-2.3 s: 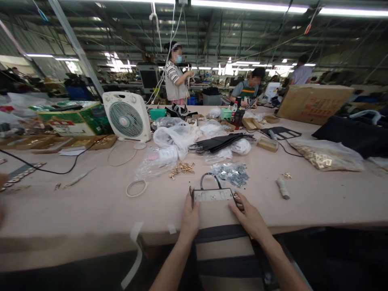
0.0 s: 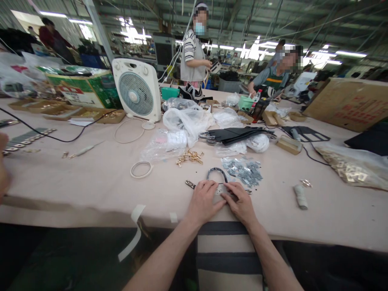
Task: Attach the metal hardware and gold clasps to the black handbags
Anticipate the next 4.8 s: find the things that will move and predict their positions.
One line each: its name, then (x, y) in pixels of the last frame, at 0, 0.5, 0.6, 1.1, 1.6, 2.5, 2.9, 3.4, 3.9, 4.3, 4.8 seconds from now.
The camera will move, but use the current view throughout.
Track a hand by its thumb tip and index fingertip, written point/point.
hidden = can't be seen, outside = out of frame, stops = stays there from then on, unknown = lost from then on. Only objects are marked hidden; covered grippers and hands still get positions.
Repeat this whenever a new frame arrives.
small silver metal plate: hidden hidden hidden hidden hidden hidden hidden hidden (247, 170) (251, 181) (254, 181)
left hand: (225, 201)/(221, 186) (224, 201)/(222, 184) (224, 201)/(222, 184) (233, 202)/(236, 192) (237, 194)/(235, 189) (238, 196)/(232, 190) (235, 195)/(234, 191) (235, 195)/(234, 190) (237, 197)/(232, 185) (222, 198)/(224, 186) (219, 196)/(222, 187)
right hand: (225, 194)/(222, 185) (252, 191)/(250, 185) (254, 194)/(253, 187) (240, 199)/(237, 189) (241, 198)/(235, 188) (243, 197)/(244, 190) (247, 173)/(244, 170) (224, 166)/(223, 163) (247, 169)/(245, 169) (251, 181)/(249, 178) (255, 180)/(252, 177)

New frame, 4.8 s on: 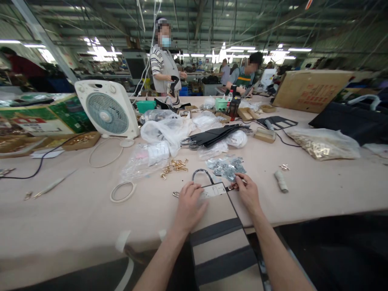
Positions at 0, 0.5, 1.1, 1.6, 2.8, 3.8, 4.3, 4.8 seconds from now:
beige bag panel with black stripes and handle: (218, 239) (221, 234) (222, 232) (223, 234) stops
small silver metal plate: (236, 176) (236, 176) (236, 175) (235, 177) (220, 187) stops
left hand: (205, 201)/(206, 190) (224, 195)/(220, 187) (224, 191)/(221, 189) (226, 196)/(221, 187) (226, 194)/(218, 187) (223, 192)/(219, 188) (223, 192)/(219, 188) (224, 193)/(219, 185)
right hand: (236, 176)/(234, 174) (235, 177)/(235, 173) (236, 177)/(235, 173) (235, 178)/(235, 174) (221, 187)/(218, 186) stops

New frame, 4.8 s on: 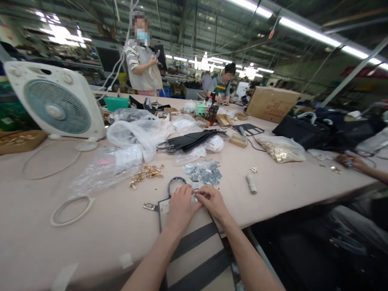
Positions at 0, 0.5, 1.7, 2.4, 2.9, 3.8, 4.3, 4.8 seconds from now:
small silver metal plate: hidden (221, 180) (190, 209) (181, 204) stops
left hand: (200, 201)/(196, 193) (185, 210)/(183, 198) (189, 214)/(180, 201) (187, 215)/(180, 200) (187, 213)/(181, 199) (178, 219)/(171, 201) (167, 216)/(166, 208) (166, 214)/(167, 212)
right hand: (197, 195)/(196, 194) (221, 179)/(219, 176) (194, 211)/(191, 209) (182, 203)/(180, 205) (183, 204)/(181, 203) (217, 186)/(217, 183) (218, 184)/(219, 184) (209, 176)/(206, 175)

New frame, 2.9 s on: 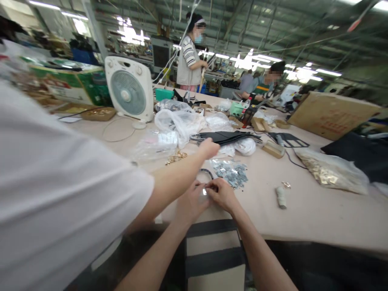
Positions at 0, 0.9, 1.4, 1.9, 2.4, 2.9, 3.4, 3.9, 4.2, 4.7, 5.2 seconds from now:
small silver metal plate: hidden hidden hidden hidden hidden (216, 177) (191, 188) (189, 191) stops
left hand: (210, 199)/(207, 186) (201, 201)/(198, 184) (193, 195)/(193, 189) (192, 193)/(194, 191) (192, 191)/(192, 192) (195, 198)/(191, 190) (196, 199)/(190, 190) (196, 197)/(189, 190) (195, 197)/(189, 188) (192, 197)/(189, 189) (194, 197)/(191, 185)
right hand: (207, 190)/(205, 189) (240, 185)/(241, 184) (243, 184)/(243, 185) (236, 174)/(233, 172) (215, 178)/(213, 176) (216, 178)/(217, 179) (192, 186)/(191, 189) (189, 188)/(186, 190) (190, 188)/(187, 190) (190, 190)/(187, 190) (228, 194)/(226, 190)

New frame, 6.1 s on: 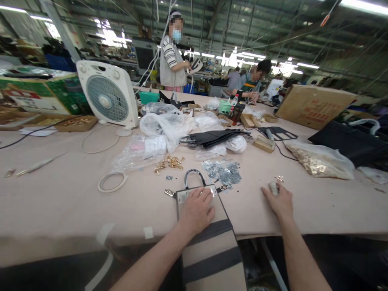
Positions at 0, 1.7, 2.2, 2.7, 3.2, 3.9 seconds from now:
left hand: (215, 208)/(216, 196) (212, 205)/(213, 198) (212, 207)/(212, 201) (212, 205)/(211, 201) (211, 205)/(211, 201) (209, 201)/(213, 196)

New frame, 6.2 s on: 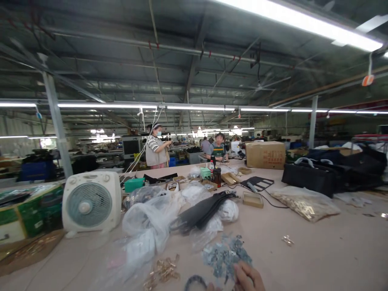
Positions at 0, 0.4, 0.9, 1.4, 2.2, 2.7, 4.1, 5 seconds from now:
grey cylindrical pressing tool: hidden (240, 282) outside outside outside outside outside outside
right hand: (234, 272)/(237, 280) (235, 263)/(238, 281) (221, 257)/(222, 271) (217, 260)/(220, 275) (221, 260)/(228, 279) outside outside (209, 273)/(210, 273)

